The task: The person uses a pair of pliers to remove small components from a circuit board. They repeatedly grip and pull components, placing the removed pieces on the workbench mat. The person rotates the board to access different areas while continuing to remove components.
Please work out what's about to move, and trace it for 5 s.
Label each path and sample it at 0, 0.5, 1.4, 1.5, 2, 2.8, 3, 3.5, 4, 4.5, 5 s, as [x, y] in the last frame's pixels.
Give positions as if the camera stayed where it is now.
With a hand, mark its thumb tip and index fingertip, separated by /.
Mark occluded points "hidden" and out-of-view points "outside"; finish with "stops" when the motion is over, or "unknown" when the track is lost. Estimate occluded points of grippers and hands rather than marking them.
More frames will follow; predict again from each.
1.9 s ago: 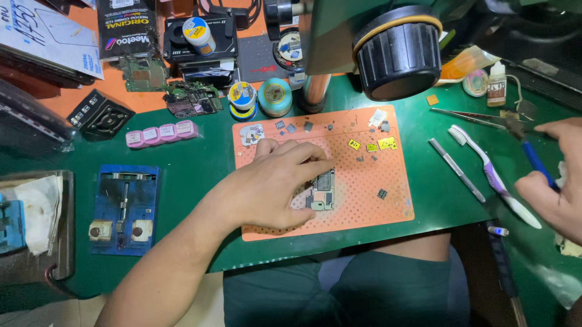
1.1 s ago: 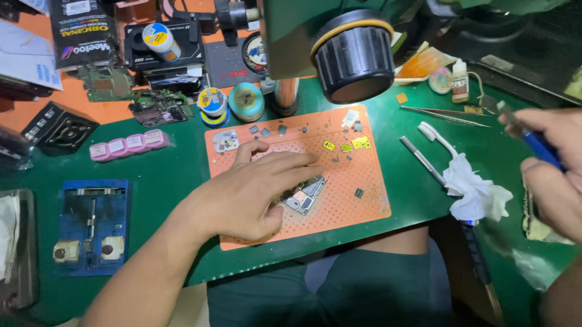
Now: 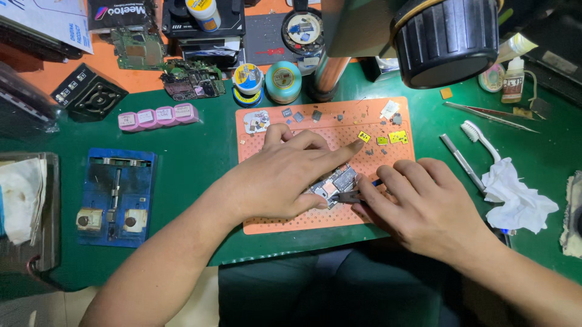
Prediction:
small phone circuit board: [333, 185] [339, 183] [366, 160] [361, 159] stops
blue-handled cutting pliers: [364, 193] [381, 190] [416, 177] [413, 177] [399, 175] stops
left hand: [325, 205]/[363, 141] [325, 204]/[362, 142] [356, 199]/[358, 130] [352, 193]/[351, 130] [354, 194]/[352, 137] [361, 190]/[350, 138] [363, 189]/[352, 139] [365, 186]/[355, 137] [363, 192]/[353, 139] [365, 192]/[353, 147] [366, 188]/[351, 147]
right hand: [351, 205]/[362, 179] [373, 196]/[389, 173] [393, 185]/[404, 153] [389, 185]/[402, 153] [386, 190]/[405, 156] [384, 187]/[404, 158] [385, 189]/[406, 166] [393, 190]/[415, 163] [390, 187]/[413, 160] [389, 188]/[410, 162] [389, 186]/[406, 164]

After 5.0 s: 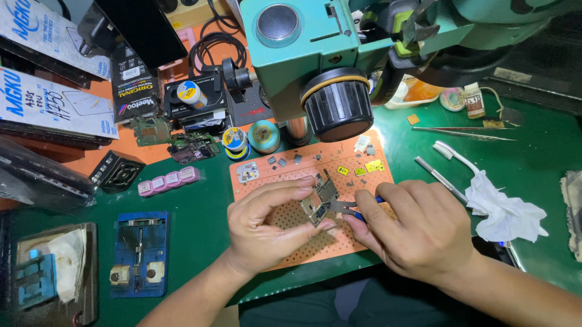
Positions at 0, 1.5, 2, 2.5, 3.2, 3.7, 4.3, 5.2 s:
small phone circuit board: [319, 199] [318, 214] [318, 215] [315, 226] [313, 232] [324, 234] [315, 228] [318, 221]
blue-handled cutting pliers: [356, 209] [355, 225] [354, 223] [353, 230] [357, 235] [372, 228] [368, 219] [362, 211]
left hand: [331, 222]/[308, 190] [326, 245]/[303, 208] [329, 246]/[305, 208] [332, 242]/[313, 204] [328, 242]/[324, 205] [322, 243]/[326, 207] [308, 212]/[338, 201] [335, 227]/[331, 220]
right hand: [346, 219]/[361, 196] [349, 234]/[361, 208] [349, 234]/[360, 208] [348, 241]/[358, 214] [352, 246]/[366, 220] [371, 239]/[382, 211] [365, 229]/[372, 202] [342, 223]/[343, 216]

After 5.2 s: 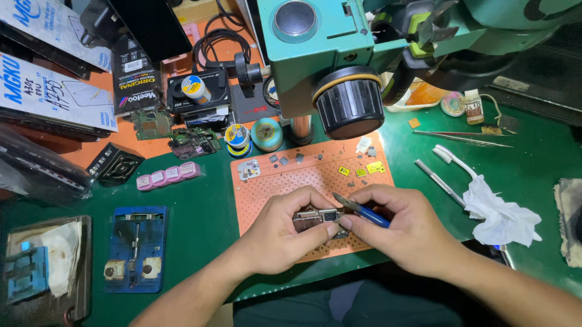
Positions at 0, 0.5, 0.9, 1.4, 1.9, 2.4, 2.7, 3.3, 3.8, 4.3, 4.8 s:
small phone circuit board: [319, 220] [322, 219] [323, 200] [324, 207] [303, 186] [300, 186] [301, 187] [308, 206] [307, 205] [307, 209] [307, 212]
blue-handled cutting pliers: [363, 211] [363, 210] [365, 201] [362, 211] [357, 200] [357, 202] [353, 207] [350, 212] [351, 214] stops
left hand: [336, 226]/[332, 218] [336, 227]/[331, 206] [332, 213]/[331, 208] [335, 222]/[331, 218] [315, 195]/[309, 194] [312, 192]/[308, 187] [312, 192]/[306, 191] [321, 199]/[312, 192] [317, 199]/[311, 195] [321, 200]/[314, 195] [323, 206]/[314, 196]
right hand: [343, 222]/[344, 215] [343, 221]/[350, 223] [346, 213]/[346, 218] [344, 219]/[344, 224] [362, 208]/[354, 194] [352, 210]/[355, 186] [353, 218]/[353, 193] [351, 219]/[345, 210] [351, 221]/[349, 221] [354, 223]/[350, 212] [354, 224]/[350, 218]

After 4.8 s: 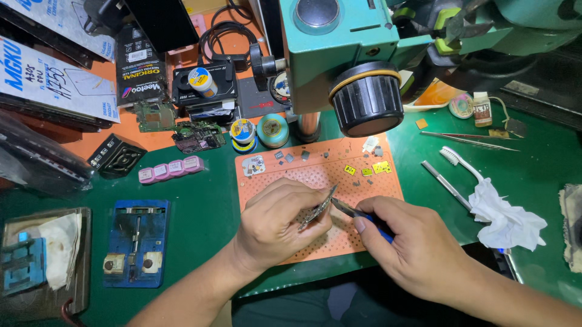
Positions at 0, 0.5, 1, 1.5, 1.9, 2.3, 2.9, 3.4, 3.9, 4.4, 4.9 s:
small phone circuit board: [316, 210] [311, 203] [314, 202] [313, 200] [318, 195] [316, 193] [316, 196] [318, 195] [317, 185] [309, 201] [309, 210]
blue-handled cutting pliers: [360, 216] [364, 221] [366, 224] [368, 227] [371, 223] [368, 221] [371, 224] [373, 225] [369, 222] [379, 214] [370, 207]
left hand: [331, 204]/[324, 194] [325, 207]/[313, 211] [326, 210]/[321, 208] [326, 211]/[315, 215] [330, 215]/[324, 208] [331, 207]/[325, 203] [330, 210]/[321, 212] [332, 211]/[329, 207] [326, 215]/[329, 160] [332, 227]/[323, 183] [332, 231]/[319, 192]
right hand: [361, 224]/[357, 218] [365, 232]/[352, 195] [369, 237]/[351, 200] [375, 240]/[351, 208] [378, 235]/[354, 201] [376, 234]/[352, 202] [382, 241]/[351, 209] [384, 239]/[351, 211] [379, 237]/[354, 207] [384, 225]/[362, 185] [374, 219]/[356, 196]

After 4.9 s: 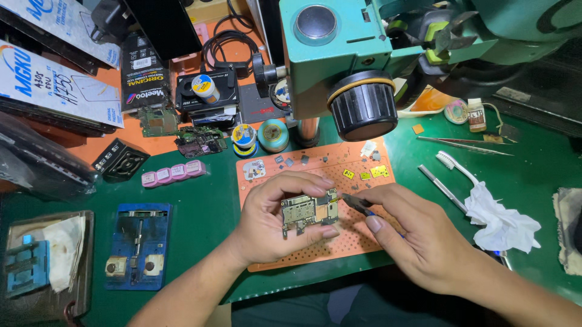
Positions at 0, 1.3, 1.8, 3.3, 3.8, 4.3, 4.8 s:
small phone circuit board: [309, 212] [331, 215] [332, 214] [324, 210] [327, 207] [324, 209] [327, 219]
blue-handled cutting pliers: [368, 210] [370, 211] [371, 208] [412, 192] [448, 196] [458, 184] [400, 199]
left hand: [332, 233]/[319, 195] [331, 265]/[322, 181] [332, 262]/[315, 172] [319, 240]/[300, 145] [324, 218]/[329, 173] [330, 217]/[327, 185] [333, 225]/[330, 191]
right hand: [372, 221]/[356, 199] [369, 222]/[361, 192] [370, 217]/[363, 197] [411, 203]/[406, 179] [444, 202]/[462, 200] [450, 204]/[425, 182] [383, 208]/[382, 197]

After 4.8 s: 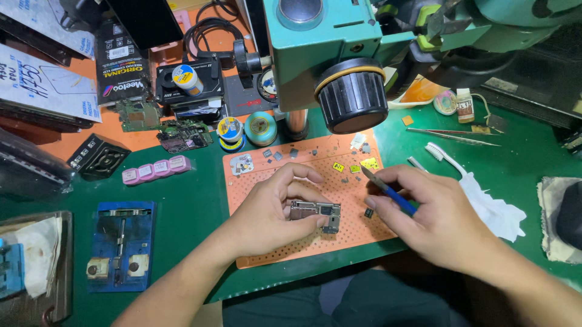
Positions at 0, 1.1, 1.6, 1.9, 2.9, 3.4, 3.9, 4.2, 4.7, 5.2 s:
small phone circuit board: [315, 214] [315, 224] [307, 224] [320, 231] [320, 231] [320, 231] [320, 231] [320, 231] [307, 222] [310, 224]
blue-handled cutting pliers: [389, 192] [414, 185] [352, 211] [374, 182] [372, 176] [371, 180] [369, 180] [377, 184] [384, 196] [347, 210]
left hand: [322, 220]/[319, 185] [324, 227]/[322, 221] [312, 243]/[308, 214] [325, 241]/[323, 208] [322, 228]/[324, 204] [321, 229]/[326, 205] [323, 222]/[327, 196] [323, 216]/[325, 190] [322, 247]/[302, 209] [321, 241]/[305, 216]
right hand: [372, 201]/[371, 190] [421, 200]/[399, 170] [348, 226]/[358, 195] [392, 191]/[362, 174] [390, 173]/[386, 191] [387, 179]/[374, 187] [381, 186]/[376, 205] [386, 210]/[366, 169] [396, 214]/[373, 179] [339, 222]/[339, 201]

